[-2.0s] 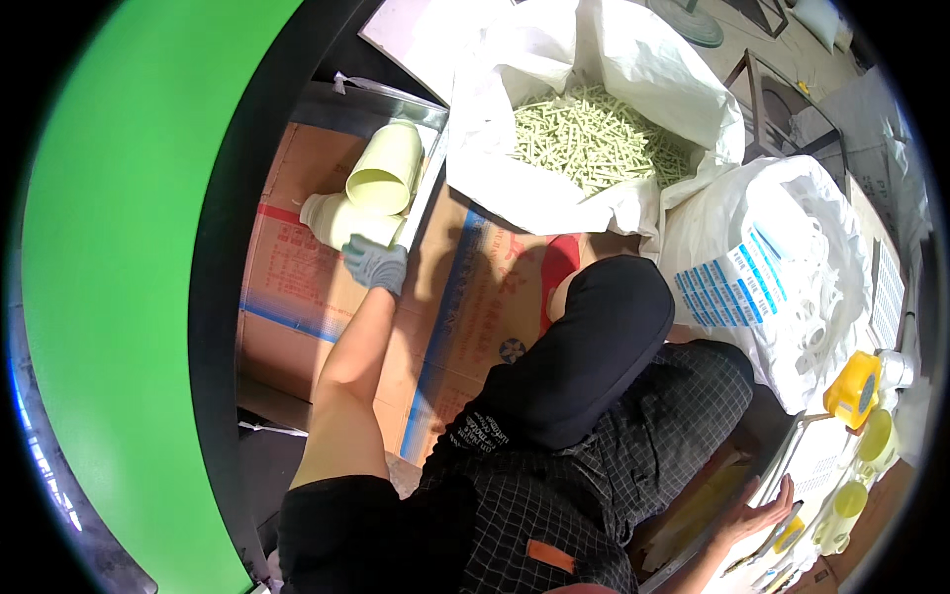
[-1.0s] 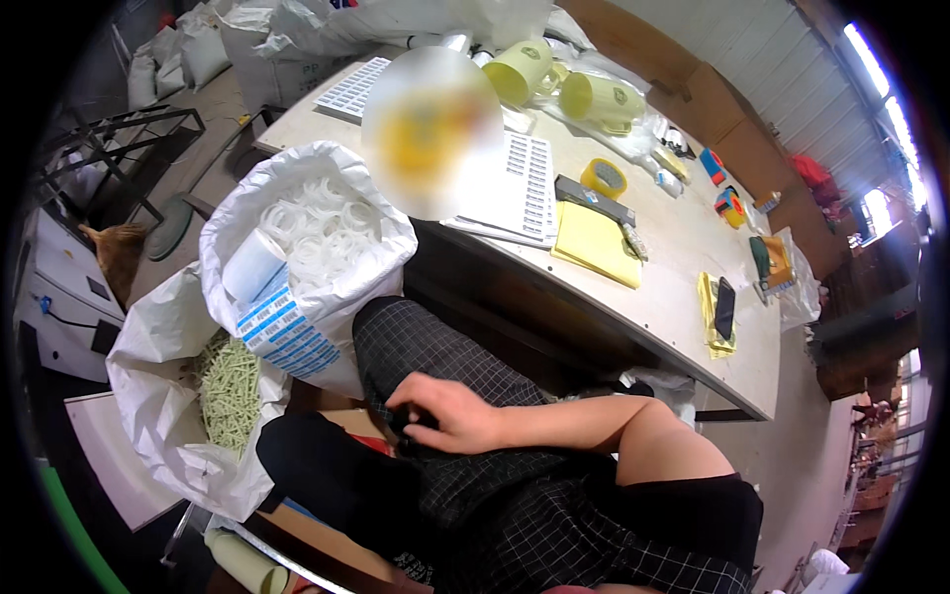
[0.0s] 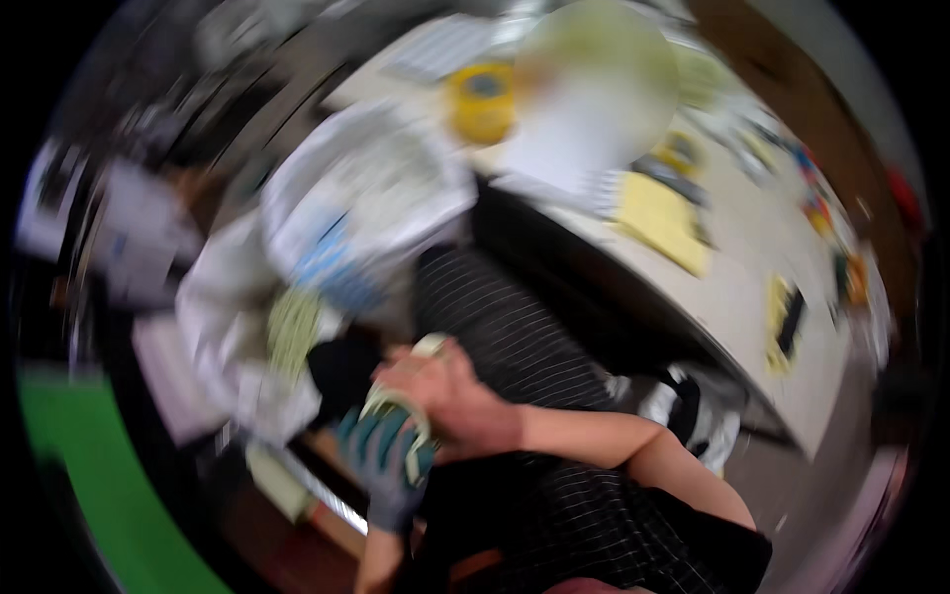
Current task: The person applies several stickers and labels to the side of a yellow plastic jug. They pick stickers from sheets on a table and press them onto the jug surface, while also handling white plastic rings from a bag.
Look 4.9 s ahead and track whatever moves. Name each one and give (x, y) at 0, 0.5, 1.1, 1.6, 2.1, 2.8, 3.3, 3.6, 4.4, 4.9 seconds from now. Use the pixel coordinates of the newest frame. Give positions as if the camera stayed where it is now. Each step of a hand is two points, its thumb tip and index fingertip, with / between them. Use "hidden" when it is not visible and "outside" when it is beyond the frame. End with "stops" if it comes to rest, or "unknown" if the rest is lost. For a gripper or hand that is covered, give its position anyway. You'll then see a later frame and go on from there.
pale yellow plastic jug: (407, 401) (389, 436) (267, 407) (413, 407) (419, 418) (393, 395) (388, 389) (461, 401) (451, 408) (433, 387)
white plastic ring: hidden hidden (382, 217) (425, 187) (355, 375) hidden hidden hidden hidden hidden
blue and white barcode sticker: hidden hidden hidden hidden hidden hidden hidden hidden (324, 318) (337, 399)
left hand: (424, 447)/(403, 422) (411, 464)/(375, 452) (329, 421)/(238, 438) (453, 416)/(387, 388) (406, 415)/(370, 390) (353, 412)/(336, 394) (365, 406)/(349, 394) (445, 419)/(421, 395) (324, 323)/(315, 315) (328, 408)/(325, 403)
right hand: (416, 455)/(383, 388) (399, 469)/(350, 424) (368, 233)/(366, 218) (417, 183)/(425, 174) (395, 418)/(390, 389) (390, 443)/(380, 412) (398, 450)/(394, 417) (518, 421)/(513, 361) (523, 429)/(484, 358) (506, 431)/(493, 347)

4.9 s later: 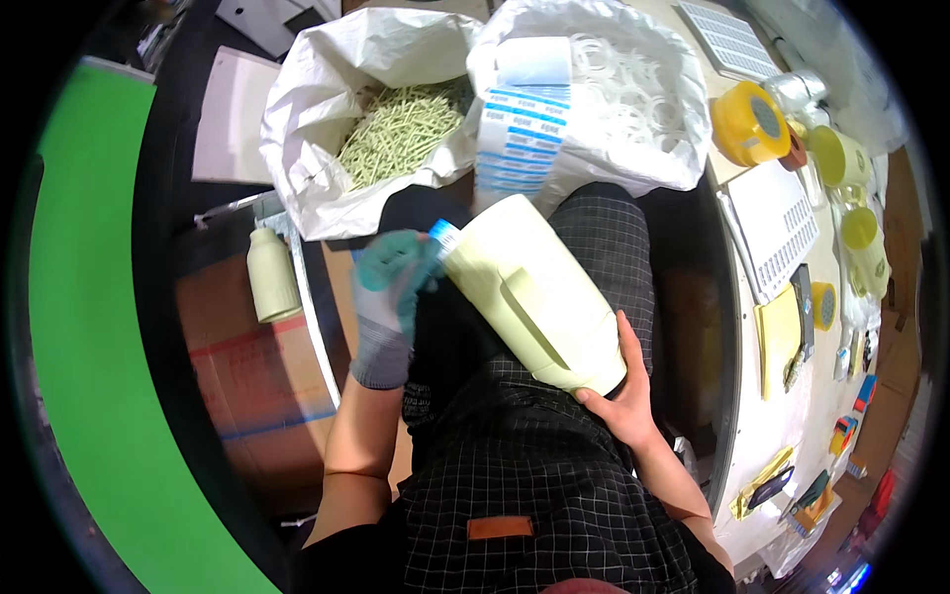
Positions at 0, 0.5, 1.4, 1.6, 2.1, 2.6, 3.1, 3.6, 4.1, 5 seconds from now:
pale yellow plastic jug: (534, 297) (522, 303) (527, 310) (537, 318) (540, 298) (540, 298) (540, 298) (540, 298) (537, 314) (533, 313)
blue and white barcode sticker: (444, 238) (452, 273) hidden hidden hidden hidden hidden hidden hidden hidden
small black text label: hidden hidden hidden hidden hidden hidden (773, 234) (768, 233) (551, 311) (550, 299)
small tape-wrapped knife: (794, 371) (794, 371) (794, 371) (799, 357) (802, 299) (779, 247) (779, 242) (774, 252) (597, 331) (569, 326)
left hand: (428, 240)/(424, 231) (436, 275)/(434, 269) (525, 337)/(531, 297) (521, 310)/(535, 283) (737, 302)/(763, 262) (728, 305)/(748, 261) (727, 307)/(748, 264) (702, 359)/(709, 325) (539, 366)/(536, 338) (531, 335)/(540, 294)
right hand: (576, 393)/(621, 312) (557, 403)/(602, 330) (602, 253)/(613, 225) (785, 341)/(798, 340) (794, 291)/(801, 287) (769, 253)/(776, 242) (770, 245)/(778, 234) (761, 261)/(766, 229) (588, 342)/(569, 310) (586, 340)/(586, 296)

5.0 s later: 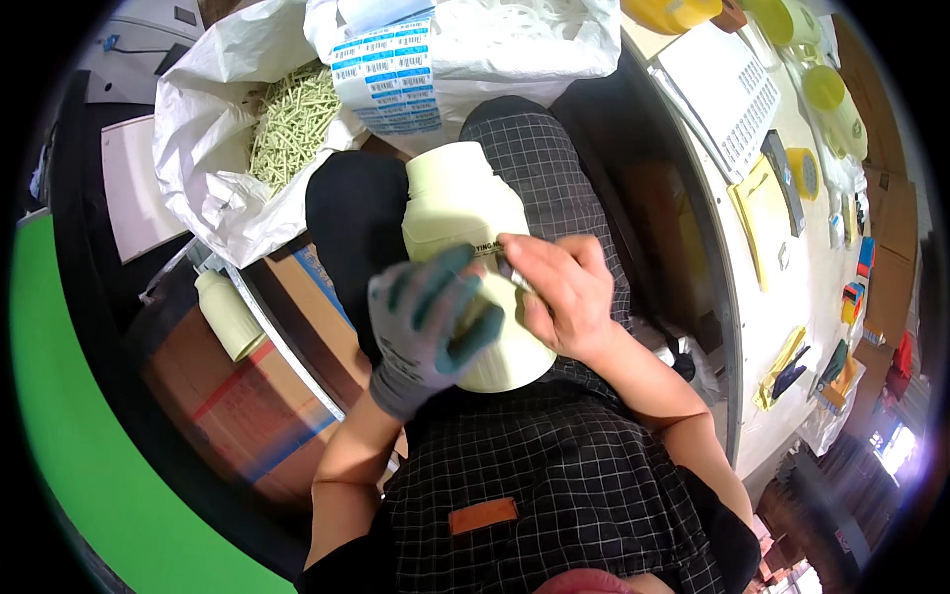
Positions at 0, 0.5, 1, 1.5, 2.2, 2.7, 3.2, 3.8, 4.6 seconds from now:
pale yellow plastic jug: (475, 267) (466, 273) (480, 228) (480, 228) (480, 228) (484, 266) (498, 254) (865, 212) (856, 203)
round green sticker: (784, 255) (784, 255) (784, 255) (808, 279) (669, 228) (468, 291) (473, 272) (890, 215) (880, 199)
small tape-wrapped knife: (517, 275) (729, 281) (781, 282) hidden hidden (591, 304) (549, 319) (879, 241) (779, 242)
left hand: (477, 295)/(467, 251) (415, 161)/(409, 142) (739, 290)/(764, 259) (733, 286)/(756, 256) (631, 221)/(617, 208) (444, 281)/(437, 280) (432, 270)/(398, 276) (416, 243)/(415, 225) (558, 272)/(565, 251)
right hand: (545, 280)/(527, 235) (675, 278)/(692, 247) (763, 278)/(767, 274) (791, 295)/(800, 282) (655, 283)/(670, 251) (558, 295)/(559, 261) (510, 370)/(505, 314) (861, 228)/(876, 225) (736, 222)/(762, 223)

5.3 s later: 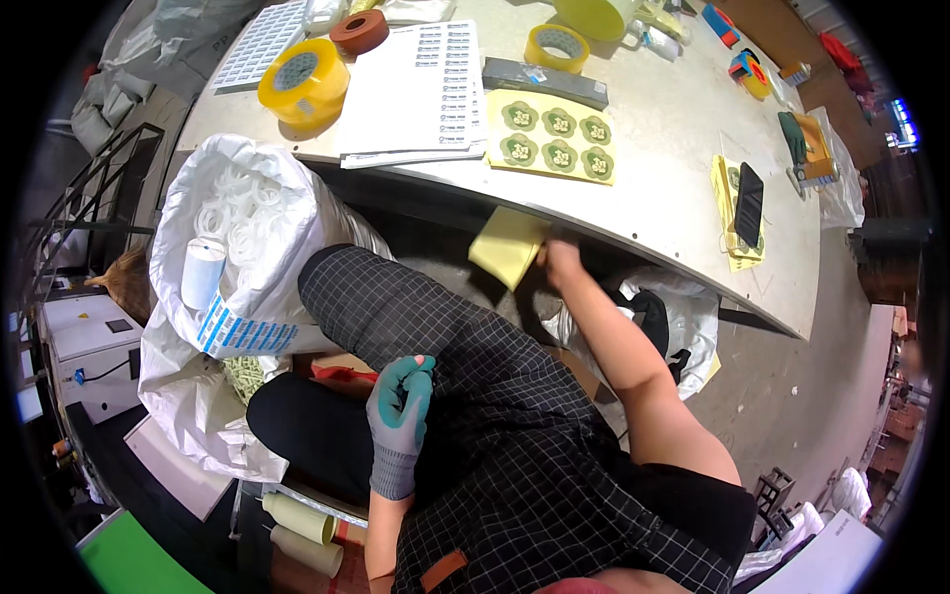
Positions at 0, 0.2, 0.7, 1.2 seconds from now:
left hand: (421, 376)/(418, 355) (428, 375)/(426, 351) (380, 311)/(410, 271) (378, 299)/(335, 262)
right hand: (530, 240)/(532, 241) (532, 232)/(534, 236) (531, 117)/(535, 93) (326, 192)/(322, 201)

